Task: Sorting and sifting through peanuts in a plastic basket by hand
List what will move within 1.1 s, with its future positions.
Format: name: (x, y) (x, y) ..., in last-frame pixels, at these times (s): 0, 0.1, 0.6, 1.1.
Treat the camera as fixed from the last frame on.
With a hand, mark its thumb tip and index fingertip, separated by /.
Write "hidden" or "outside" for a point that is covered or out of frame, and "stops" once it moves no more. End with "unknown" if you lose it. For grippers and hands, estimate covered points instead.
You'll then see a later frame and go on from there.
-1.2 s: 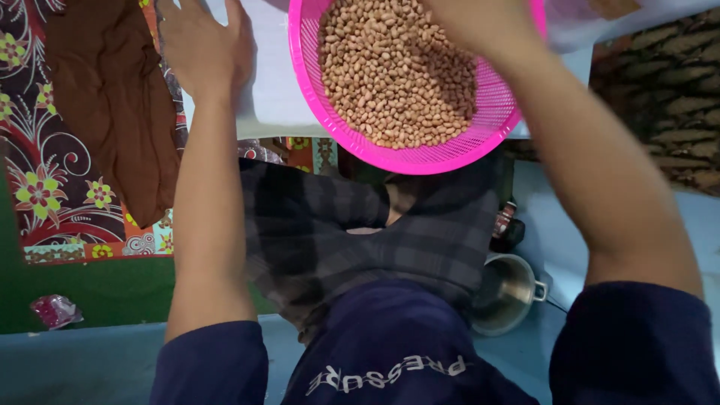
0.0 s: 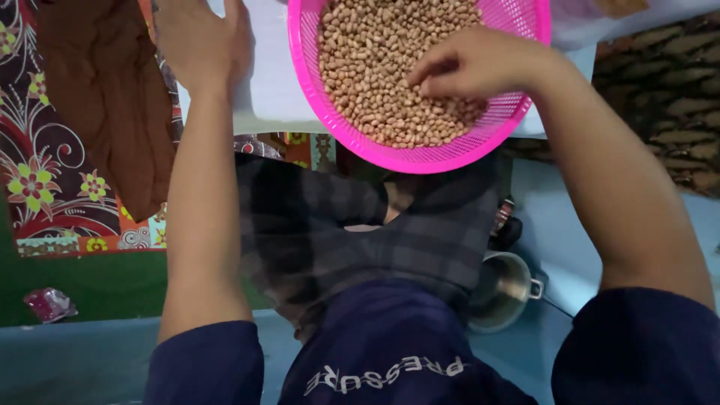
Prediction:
right hand: (424, 91)/(408, 86) (429, 61)/(424, 69) (407, 102)/(379, 107) (394, 71)/(377, 41)

